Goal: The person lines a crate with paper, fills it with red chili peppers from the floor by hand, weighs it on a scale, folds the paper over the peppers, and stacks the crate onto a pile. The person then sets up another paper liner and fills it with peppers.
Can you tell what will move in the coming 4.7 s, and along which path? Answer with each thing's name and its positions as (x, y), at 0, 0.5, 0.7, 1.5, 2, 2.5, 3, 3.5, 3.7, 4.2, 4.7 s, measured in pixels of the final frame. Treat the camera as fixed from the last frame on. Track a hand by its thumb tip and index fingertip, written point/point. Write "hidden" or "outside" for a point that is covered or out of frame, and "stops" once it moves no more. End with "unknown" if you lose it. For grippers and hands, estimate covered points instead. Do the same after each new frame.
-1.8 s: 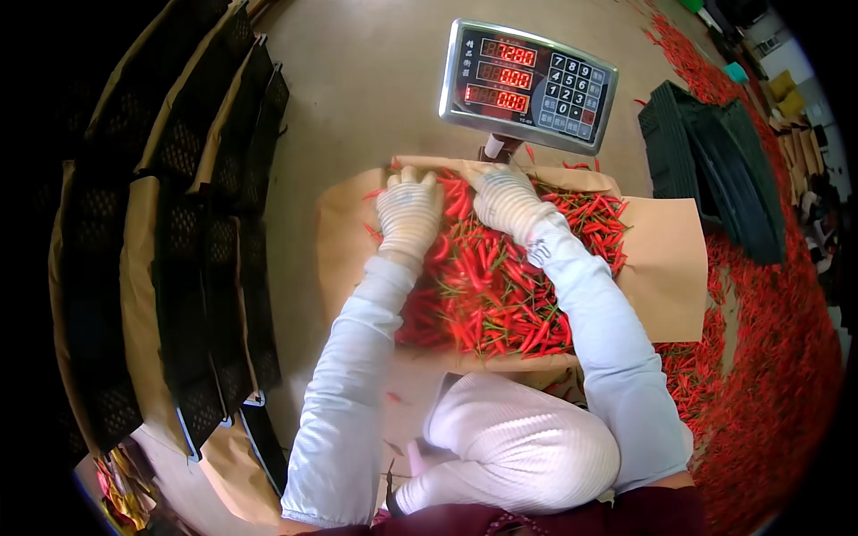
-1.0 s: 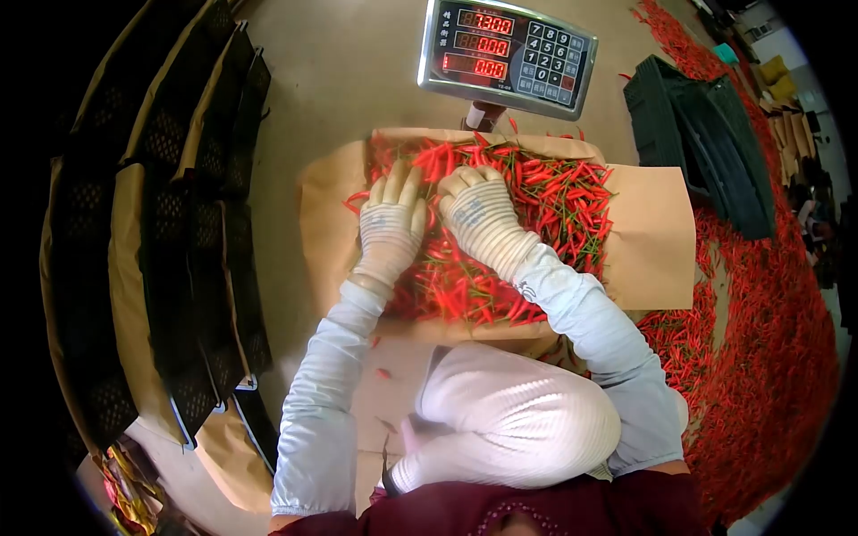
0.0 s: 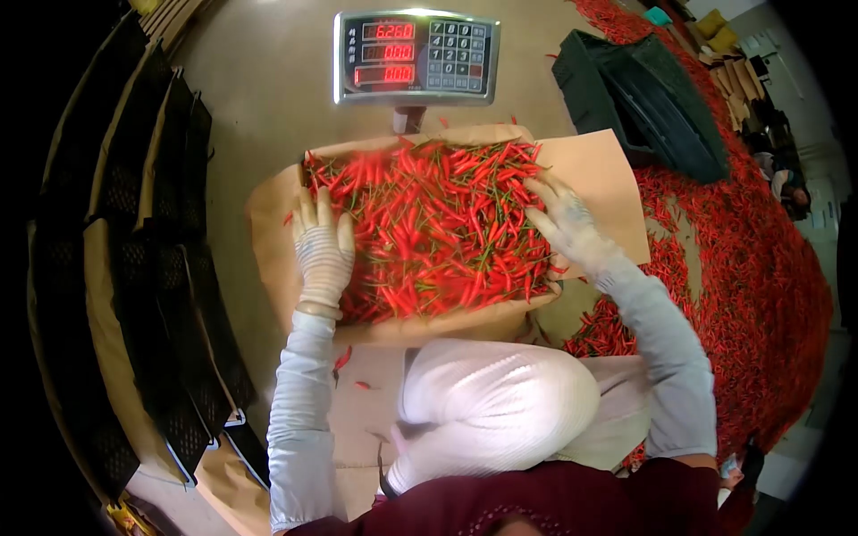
brown paper liner: (442, 228) (442, 228) (442, 228) (442, 228) (440, 227) (431, 227) (445, 231) (448, 220) (447, 216) (448, 222) (459, 213)
left hand: (350, 218)/(328, 190) (321, 211)/(308, 189) (349, 219)/(326, 193) (399, 262)/(388, 226) (318, 313)/(318, 317) (341, 218)/(327, 185) (410, 213)/(400, 180) (472, 241)/(472, 208) (469, 241)/(472, 208) (477, 264)/(479, 231) (476, 262)/(478, 230)
right hand: (518, 211)/(519, 178) (526, 162)/(536, 142) (487, 181)/(495, 154) (514, 229)/(527, 195) (579, 233)/(570, 227) (516, 216)/(523, 178) (460, 264)/(452, 225) (503, 293)/(485, 284) (548, 122)/(548, 124) (527, 143)/(526, 120) (558, 135)/(533, 124)

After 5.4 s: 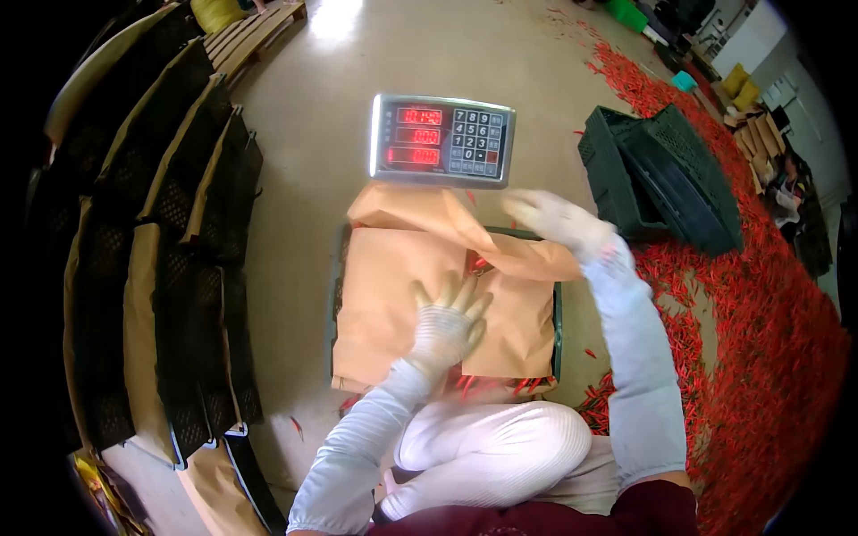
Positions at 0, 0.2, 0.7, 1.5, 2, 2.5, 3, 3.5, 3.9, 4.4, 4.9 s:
brown paper liner: (448, 297) (437, 300) (440, 321) (444, 330) (444, 319) (446, 344) (463, 353) (460, 394) (466, 374) (449, 340) (461, 397)
left hand: (479, 323)/(487, 295) (479, 320)/(487, 295) (481, 329)/(479, 311) (344, 393)/(320, 374) (365, 387)/(354, 362) (347, 423)/(349, 411) (321, 405)/(327, 419) (278, 336)/(278, 314) (341, 264)/(366, 250) (342, 438)/(338, 428) (435, 472)/(433, 452)
right hand: (485, 214)/(489, 197) (428, 220)/(432, 217) (431, 285)/(432, 267) (525, 342)/(537, 308) unknown

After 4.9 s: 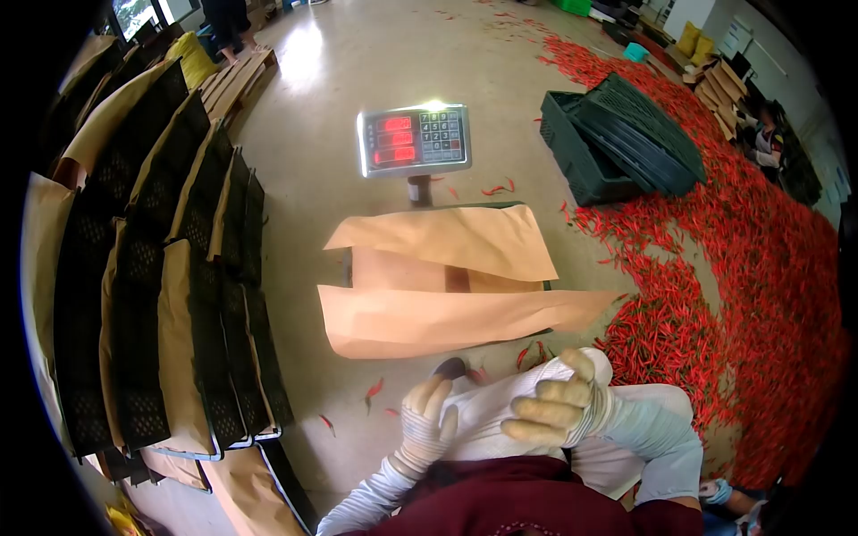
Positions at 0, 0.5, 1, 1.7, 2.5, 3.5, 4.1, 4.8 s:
brown paper liner: (445, 279) (445, 279) (445, 279) (445, 279) (445, 279) (445, 279) (445, 279) (446, 304)
handful of red chili peppers: hidden hidden hidden hidden (460, 299) (691, 285) hidden hidden
left hand: (453, 409)/(446, 384) (453, 412)/(450, 388) (452, 412)/(451, 386) (472, 475)/(489, 469) (474, 465)/(480, 453) (474, 447)/(481, 439) (474, 444)/(479, 433) (476, 442)/(483, 424)
right hand: (514, 425)/(501, 430) (516, 393)/(506, 395) (513, 380)/(511, 362) (460, 330)/(454, 317) (476, 305)/(468, 300) (676, 317)/(671, 288) (475, 309)/(462, 292) (486, 293)/(485, 285)

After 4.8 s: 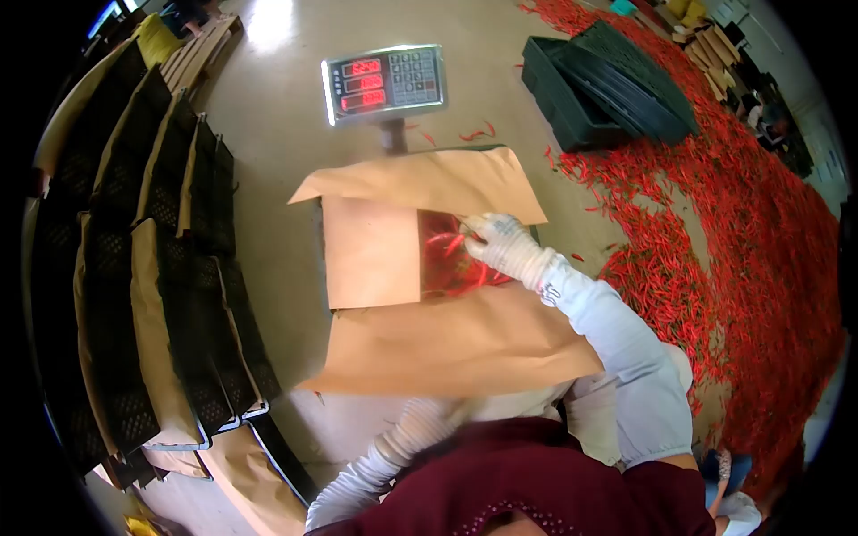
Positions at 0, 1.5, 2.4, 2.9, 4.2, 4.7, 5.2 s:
dark green crate of red chili peppers: (426, 232) (426, 232) (426, 232) (426, 232) (420, 247) (467, 225) hidden
brown paper liner: (429, 260) (432, 256) (434, 258) (433, 225) (417, 242) (467, 220) hidden
left hand: (469, 410)/(476, 390) (420, 377)/(447, 368) (429, 350)/(447, 352) (403, 179)/(429, 198) (323, 223)/(311, 238) (350, 195)/(333, 221) unknown
right hand: (474, 247)/(473, 238) (437, 253)/(437, 249) (453, 249)/(448, 243) (520, 195)/(508, 195) (522, 211)/(527, 200) (616, 191)/(611, 187) unknown

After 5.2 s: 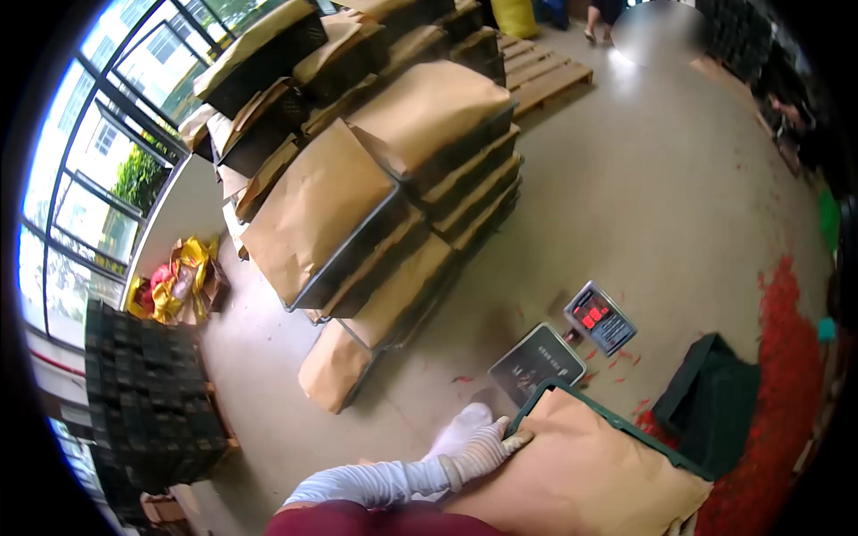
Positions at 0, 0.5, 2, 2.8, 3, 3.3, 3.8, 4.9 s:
dark green crate of red chili peppers: (583, 476) (567, 392) (365, 125) hidden hidden hidden hidden hidden
brown paper liner: (583, 476) (564, 396) (365, 124) hidden hidden hidden hidden hidden
left hand: (522, 436)/(505, 426) (431, 374)/(424, 365) (273, 142)/(259, 142) (532, 246)/(545, 245) (565, 346)/(576, 352) (577, 448)/(577, 453) outside unknown
right hand: (673, 515)/(686, 499) (690, 364)/(699, 334) (534, 164)/(542, 172) (428, 479)/(428, 478) (424, 488)/(421, 486) (356, 436)/(355, 435) (328, 408)/(329, 406) (269, 408)/(277, 405)

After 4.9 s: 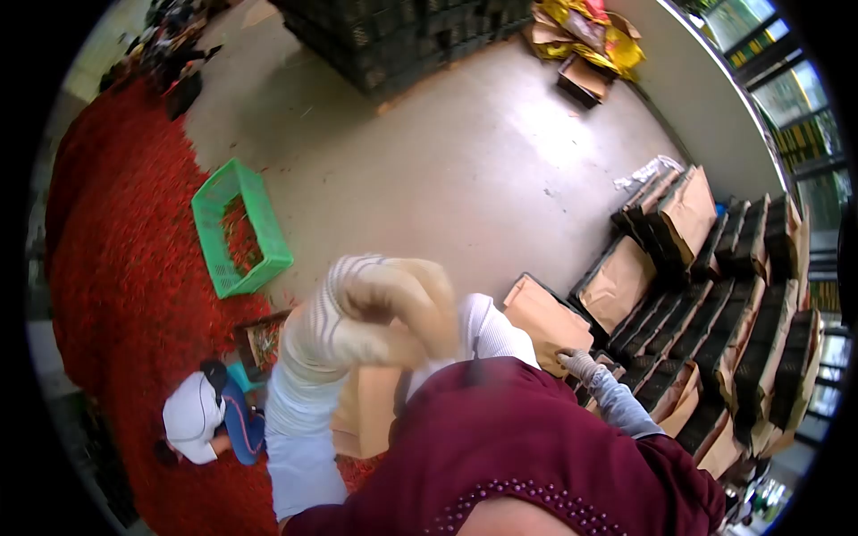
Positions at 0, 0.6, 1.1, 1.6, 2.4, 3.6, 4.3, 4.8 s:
right hand: (556, 359)/(554, 357) (604, 300)/(600, 303) (626, 241)/(619, 248) (642, 217)/(634, 223) (646, 132)/(638, 135) (497, 63)/(492, 67) (451, 101)/(448, 104) (375, 238)/(372, 239)

